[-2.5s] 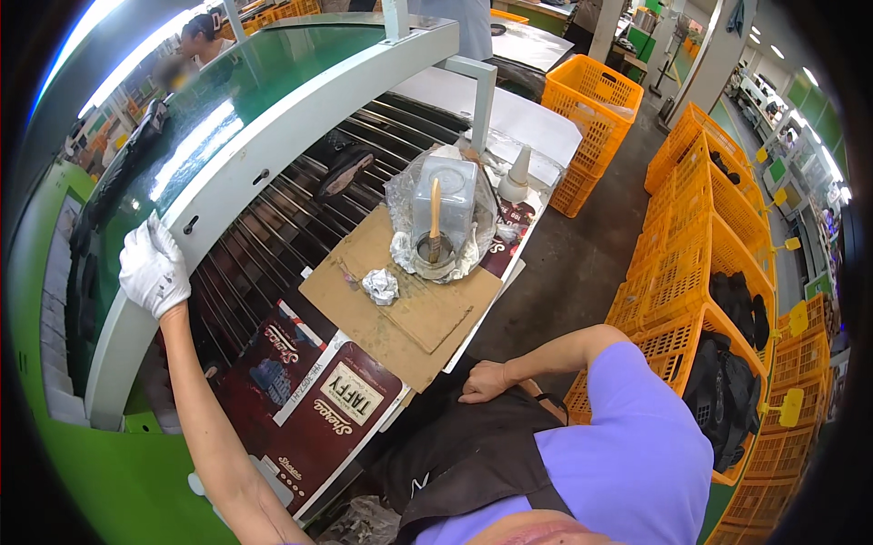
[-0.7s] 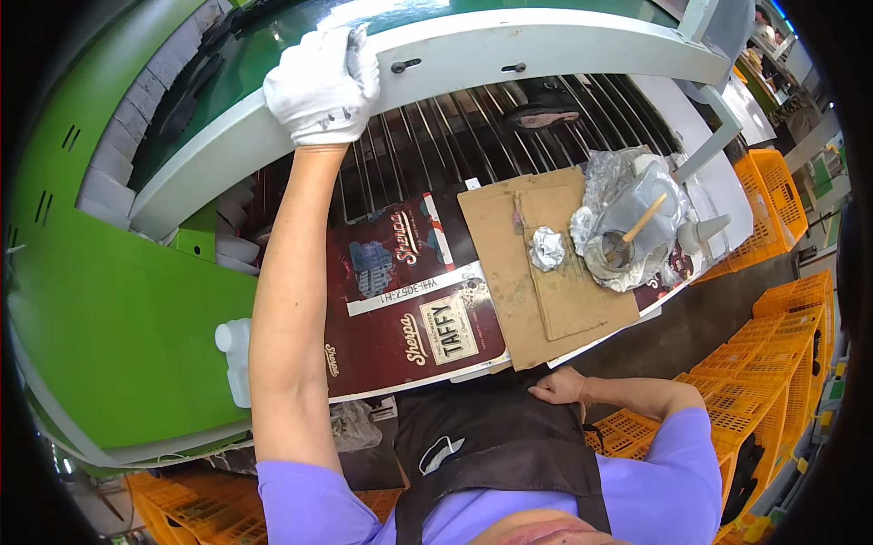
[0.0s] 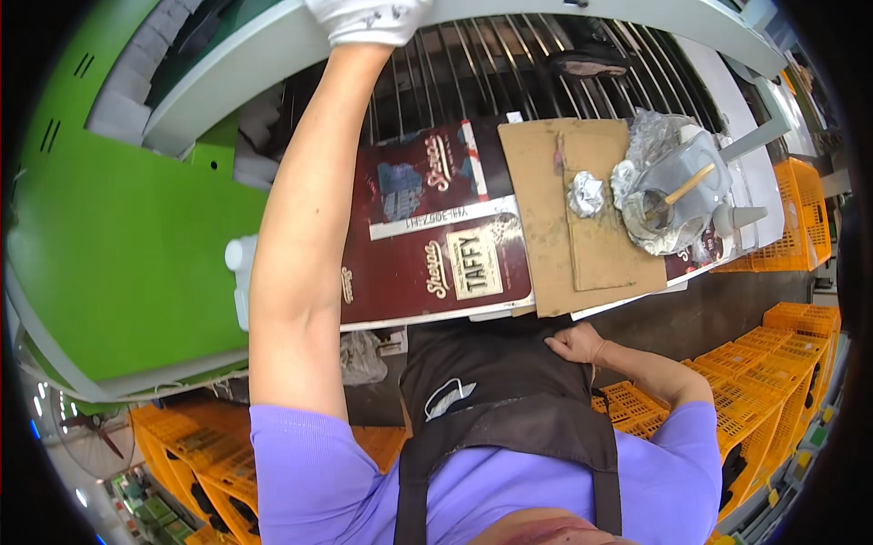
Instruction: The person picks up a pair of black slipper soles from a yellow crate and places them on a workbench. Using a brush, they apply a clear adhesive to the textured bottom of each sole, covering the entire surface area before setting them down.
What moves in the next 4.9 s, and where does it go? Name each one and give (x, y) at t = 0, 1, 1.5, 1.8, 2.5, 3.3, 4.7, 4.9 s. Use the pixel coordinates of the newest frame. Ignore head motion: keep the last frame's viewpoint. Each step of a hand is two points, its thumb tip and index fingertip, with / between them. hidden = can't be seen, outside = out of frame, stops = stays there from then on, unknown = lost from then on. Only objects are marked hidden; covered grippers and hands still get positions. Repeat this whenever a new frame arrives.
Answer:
right hand: (549, 343)/(565, 349) (545, 339)/(559, 346) (548, 339)/(561, 346) (547, 340)/(563, 347) (546, 340)/(561, 347) (545, 338)/(560, 346) (554, 339)/(561, 352) (583, 350)/(583, 363)

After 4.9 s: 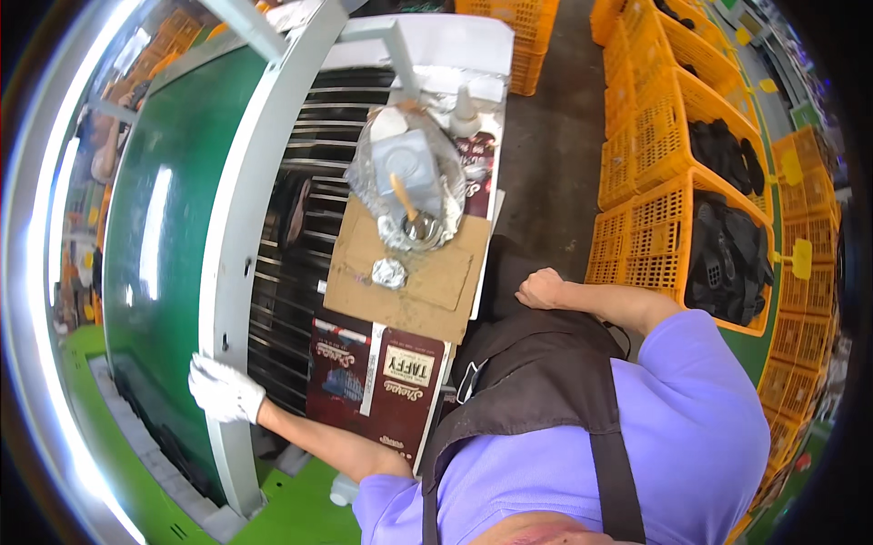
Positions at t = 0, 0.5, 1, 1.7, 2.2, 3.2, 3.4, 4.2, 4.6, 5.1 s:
stack of black slipper soles: hidden hidden hidden hidden hidden outside outside (632, 0) outside outside
left hand: (197, 357)/(194, 358) (219, 360)/(208, 359) (607, 151)/(590, 144) (592, 22)/(577, 27) outside outside outside outside outside outside
right hand: (519, 295)/(533, 296) (556, 264)/(560, 264) (607, 250)/(606, 255) (618, 89)/(618, 96) (636, 73)/(637, 80) outside/(618, 3) outside outside/(636, 3) outside outside

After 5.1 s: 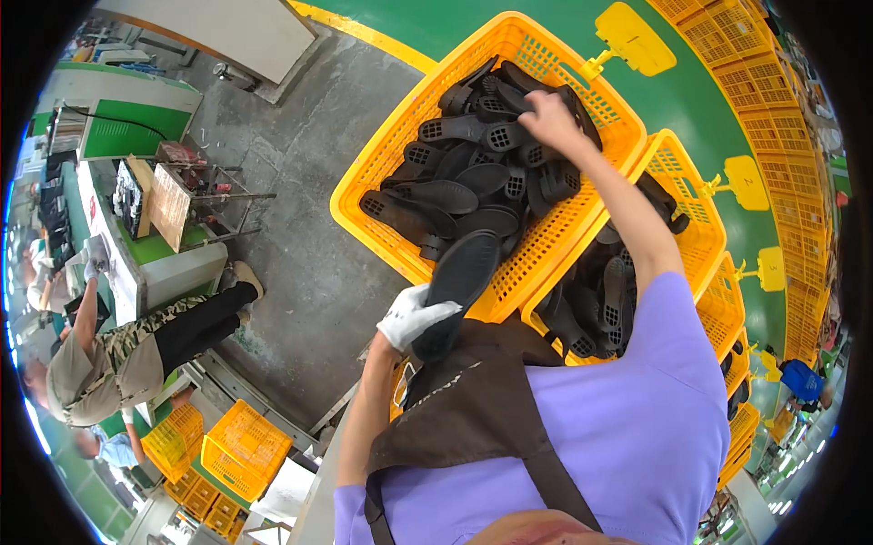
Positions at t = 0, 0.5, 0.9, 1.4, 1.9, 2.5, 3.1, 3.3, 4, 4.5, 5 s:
stack of black slipper soles: (456, 292) (431, 267) (447, 234) (446, 287) (430, 259) (426, 251) (429, 274) (415, 271) (429, 275) (425, 297) (407, 275)
pair of black slipper soles: (530, 102) (530, 102) (530, 102) (533, 105) (530, 126) (427, 251) (441, 230) (414, 278) hidden hidden hidden
small bunch of black slipper soles: hidden hidden hidden hidden (537, 87) (537, 87) (537, 87) (537, 87) (537, 87) (531, 89) (519, 101)
left hand: (454, 310)/(453, 297) (437, 280)/(443, 266) (398, 227)/(458, 210) (433, 297)/(455, 280) (430, 255)/(445, 249) (421, 274)/(428, 241) (402, 281)/(432, 257) (372, 299)/(410, 250) (413, 294)/(423, 272) (411, 315)/(418, 297) (394, 295)/(405, 285)
right hand: (524, 116)/(530, 95) (579, 116)/(570, 95) (501, 329)/(466, 316) (550, 124)/(575, 102) (534, 151)/(536, 142) (460, 316)/(459, 258) (478, 307)/(469, 250) (459, 346)/(442, 292) (470, 171)/(464, 166) (538, 100)/(541, 79) (521, 108)/(518, 101)

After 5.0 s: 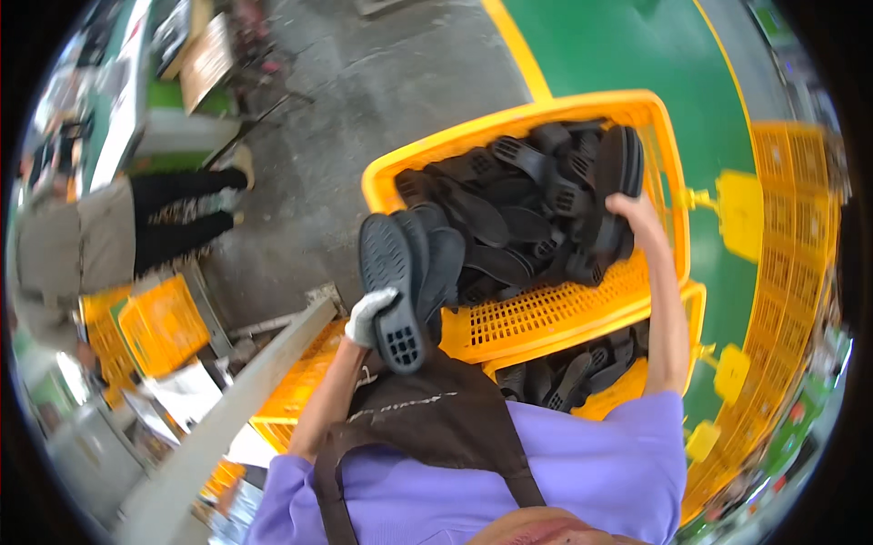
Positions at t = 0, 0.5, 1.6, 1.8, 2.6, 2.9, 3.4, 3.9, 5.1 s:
stack of black slipper soles: (406, 282) (344, 339) (406, 533) (415, 532) (435, 535) outside outside outside outside
small bunch of black slipper soles: (614, 193) (336, 349) outside outside outside outside outside outside outside
left hand: (384, 293)/(399, 289) (333, 339)/(324, 308) (400, 543)/(393, 535) (413, 539)/(409, 533) (439, 536)/(436, 534) outside outside/(474, 544) outside outside
right hand: (610, 200)/(610, 188) (353, 349)/(329, 297) outside outside outside outside outside outside outside

